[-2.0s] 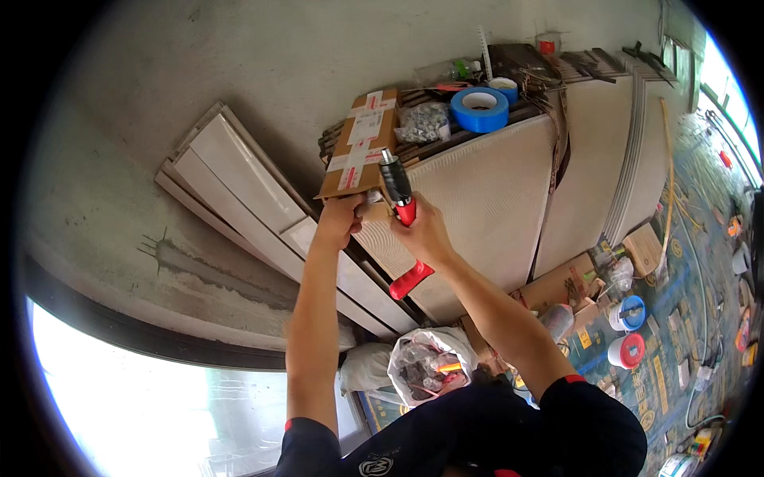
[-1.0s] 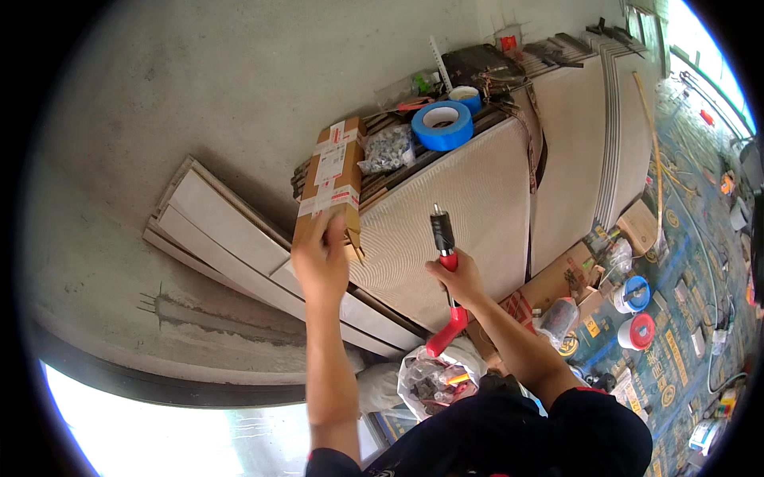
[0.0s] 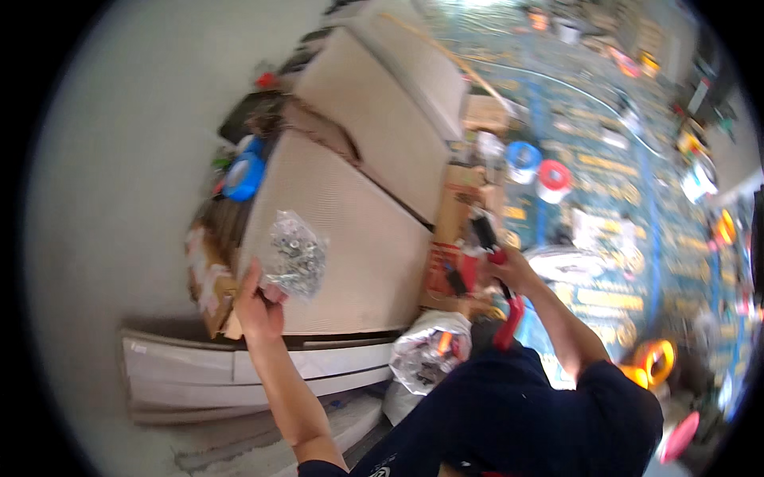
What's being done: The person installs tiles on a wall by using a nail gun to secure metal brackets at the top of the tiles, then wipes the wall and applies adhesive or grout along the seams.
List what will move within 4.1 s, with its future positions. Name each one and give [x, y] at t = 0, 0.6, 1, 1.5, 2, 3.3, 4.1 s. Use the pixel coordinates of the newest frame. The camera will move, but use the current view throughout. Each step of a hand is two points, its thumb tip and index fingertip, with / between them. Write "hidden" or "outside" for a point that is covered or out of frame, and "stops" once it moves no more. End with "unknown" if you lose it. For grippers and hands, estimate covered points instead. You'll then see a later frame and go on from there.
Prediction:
red and black nail gun: [497, 258] [615, 371] [665, 391] [710, 369] [743, 322] hidden hidden
clear plastic bag of nails: [295, 254] [584, 383] [653, 387] [699, 348] [745, 302] [742, 230] [746, 234]
left hand: [251, 262]/[262, 262] [571, 371]/[561, 378] [645, 372]/[636, 379] [690, 324]/[685, 327] [735, 299]/[734, 296] [731, 230]/[731, 229] unknown
right hand: [480, 266]/[486, 265] [597, 387]/[608, 364] [659, 392]/[664, 386] [709, 365]/[711, 363] [743, 313]/[742, 319] unknown

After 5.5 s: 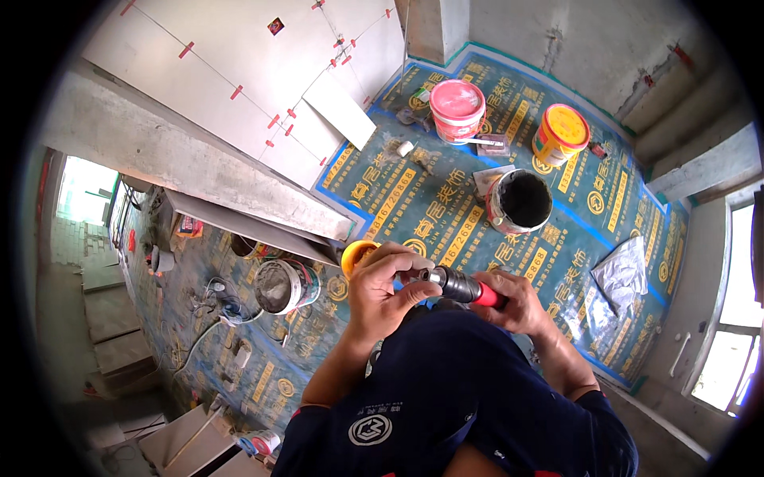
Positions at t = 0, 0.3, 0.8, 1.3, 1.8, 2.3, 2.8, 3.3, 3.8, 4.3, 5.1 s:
red and black nail gun: [482, 293] [472, 298] [448, 302] [439, 297] [441, 296] [439, 297] [436, 298] [443, 296] [442, 300] [436, 300] [435, 299]
small silver metal nozzle: [427, 275] [412, 289] [376, 292] [362, 279] [365, 276] [365, 275] [364, 277] [336, 265] [347, 264] [353, 258] [370, 270]
left hand: [437, 291]/[426, 268] [432, 305]/[407, 279] [384, 297]/[384, 278] [369, 286]/[361, 265] [363, 283]/[366, 261] [369, 280]/[365, 264] [365, 286]/[365, 265] [316, 252]/[339, 262] [333, 263]/[352, 249] [343, 259]/[357, 247] [365, 276]/[370, 257]
right hand: [478, 309]/[472, 279] [466, 310]/[458, 282] [444, 315]/[436, 285] [447, 313]/[435, 277] [452, 315]/[436, 276] [452, 313]/[439, 278] [450, 316]/[438, 280] [458, 313]/[446, 280] [453, 317]/[444, 283] [447, 318]/[438, 284] [446, 317]/[439, 287]

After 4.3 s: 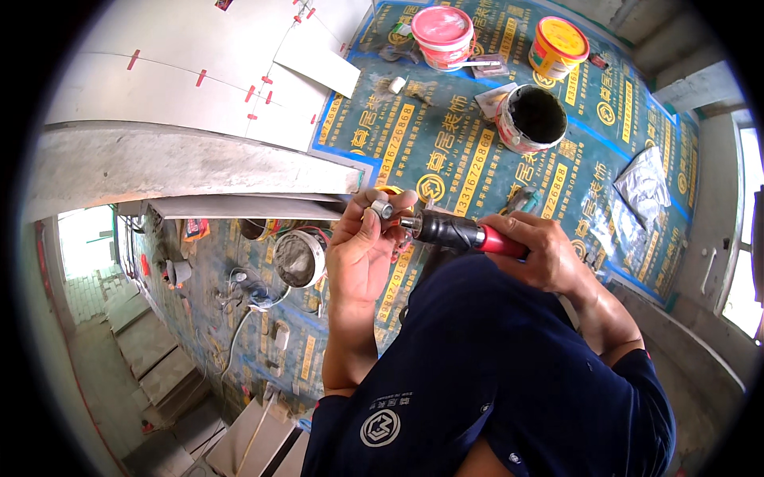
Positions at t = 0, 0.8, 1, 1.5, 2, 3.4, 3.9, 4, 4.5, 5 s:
red and black nail gun: [487, 237] [485, 236] [485, 238] [485, 241] hidden [492, 245] [497, 247] [493, 246] [492, 239] [451, 201]
small silver metal nozzle: [382, 209] [407, 217] [406, 219] [409, 222] [410, 223] [419, 222] [425, 235] [419, 231] [418, 227] [420, 215]
left hand: [371, 212]/[383, 194] [404, 226]/[403, 202] [404, 222]/[402, 203] [410, 229]/[407, 202] [416, 233]/[414, 213] [419, 227]/[414, 216] [432, 241]/[426, 220] [427, 237]/[422, 220] [429, 231]/[418, 213] [339, 165]/[376, 164]

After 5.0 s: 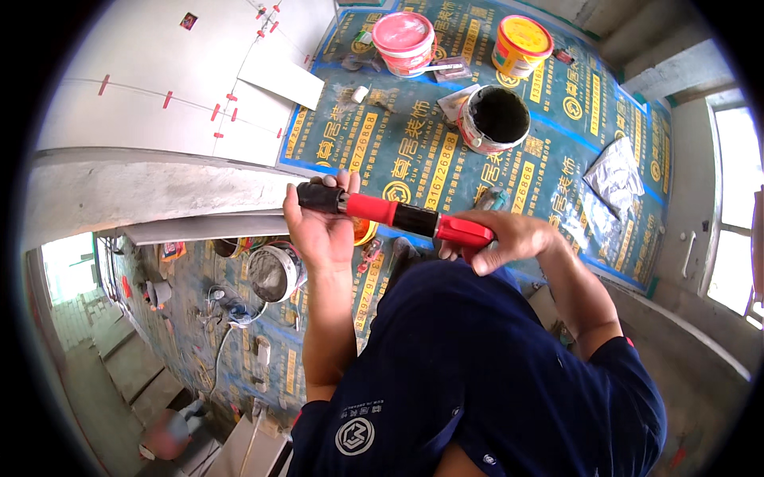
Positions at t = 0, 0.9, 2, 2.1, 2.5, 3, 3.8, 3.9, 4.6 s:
red and black nail gun: [394, 215] [441, 248] [462, 214] [458, 216] [447, 231] [430, 199] [440, 252] [441, 253] [464, 255]
clear plastic bag of nails: [362, 227] [362, 227] [362, 227] [362, 227] [362, 227] [362, 227] [362, 227] [362, 227] [346, 210]
small silver metal nozzle: [361, 233] [360, 211] [436, 227] [430, 232] [426, 240] [366, 183] hidden hidden [452, 237]
left hand: [288, 187]/[322, 183] [405, 206]/[400, 194] [473, 209]/[463, 202] [458, 213]/[451, 207] [449, 227]/[444, 220] [365, 181]/[378, 179] [386, 246]/[394, 244] [387, 242]/[396, 240] [371, 239]/[373, 239]
right hand: [476, 273]/[443, 238] [459, 266]/[464, 248] [464, 198]/[463, 173] [459, 201]/[457, 177] [447, 218]/[443, 193] [477, 217]/[476, 197] [464, 268]/[456, 252] [460, 269]/[455, 253] [455, 264]/[464, 260]

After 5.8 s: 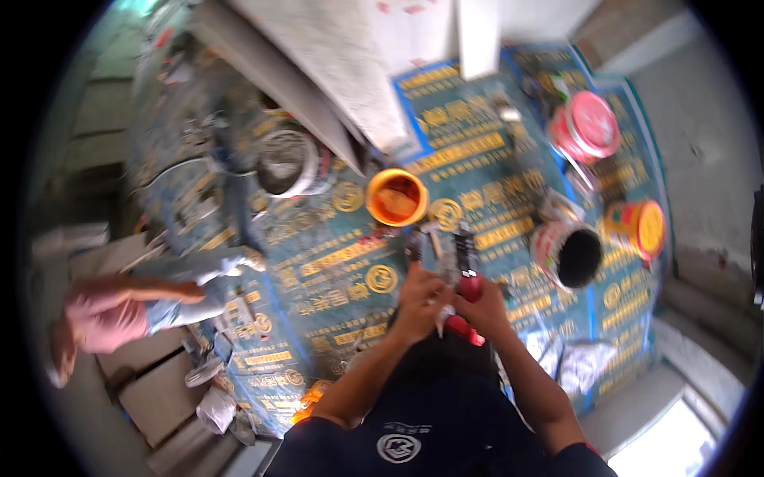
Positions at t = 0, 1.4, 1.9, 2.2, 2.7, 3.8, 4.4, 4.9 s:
red and black nail gun: [469, 286] [534, 289] [483, 269] [533, 277] [602, 332] [576, 340] [527, 398] [567, 359]
clear plastic bag of nails: [442, 312] [455, 321] [456, 341] hidden hidden [479, 285] [470, 294] [461, 302]
small silver metal nozzle: [463, 228] [553, 185] [457, 182] [561, 197] [667, 306] hidden hidden hidden
left hand: [448, 290]/[445, 294] [442, 316]/[436, 286] [458, 299]/[454, 284] [479, 269]/[481, 243] [587, 312]/[581, 309] [564, 310]/[554, 301] [536, 339]/[529, 317] [552, 345]/[541, 316]
right hand: [451, 297]/[460, 289] [498, 312]/[500, 297] [467, 296]/[483, 266] [516, 297]/[529, 286] [578, 338]/[592, 334] [551, 356]/[565, 343] [506, 411]/[528, 392] [536, 382]/[551, 362]

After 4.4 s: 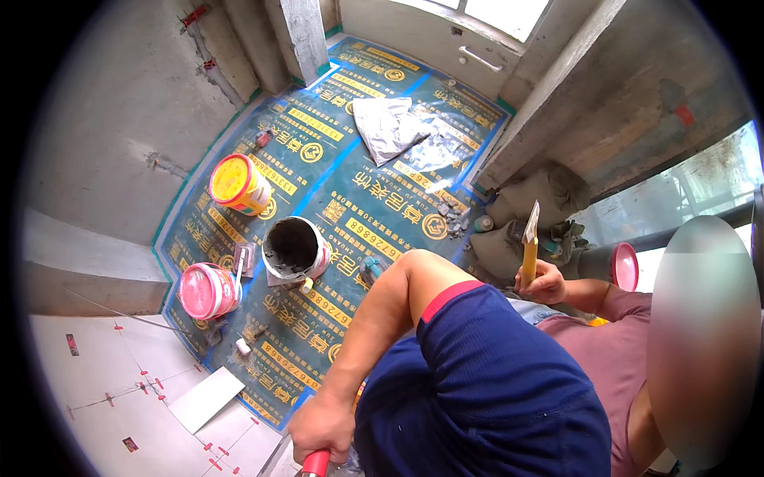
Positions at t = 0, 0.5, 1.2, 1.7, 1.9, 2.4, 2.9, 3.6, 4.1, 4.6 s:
red and black nail gun: [316, 461] [288, 447] [286, 439] [281, 447] [286, 456] [328, 476] [299, 427] [310, 441] [300, 444] [310, 438]
clear plastic bag of nails: [325, 443] [326, 456] [326, 454] [333, 457] [333, 461] [336, 462] [340, 462] [342, 461] [335, 456] [341, 458]
small silver metal nozzle: hidden hidden [243, 469] hidden hidden hidden [266, 451] [282, 470] [267, 453] [290, 458]
left hand: [297, 454]/[298, 447] [290, 455]/[291, 447] [294, 442]/[288, 437] [291, 446]/[288, 439] [302, 453]/[288, 447] [310, 460]/[300, 451] [335, 466]/[330, 468] [318, 460]/[317, 457] [321, 449]/[312, 448] [325, 457]/[314, 455]
right hand: [334, 459]/[317, 454] [308, 457]/[299, 442] [308, 443]/[299, 432] [301, 448]/[290, 437] [305, 452]/[293, 441] outside/[332, 472] [319, 447]/[304, 442] [325, 453]/[312, 443] [314, 454]/[297, 449] [329, 444]/[312, 442]

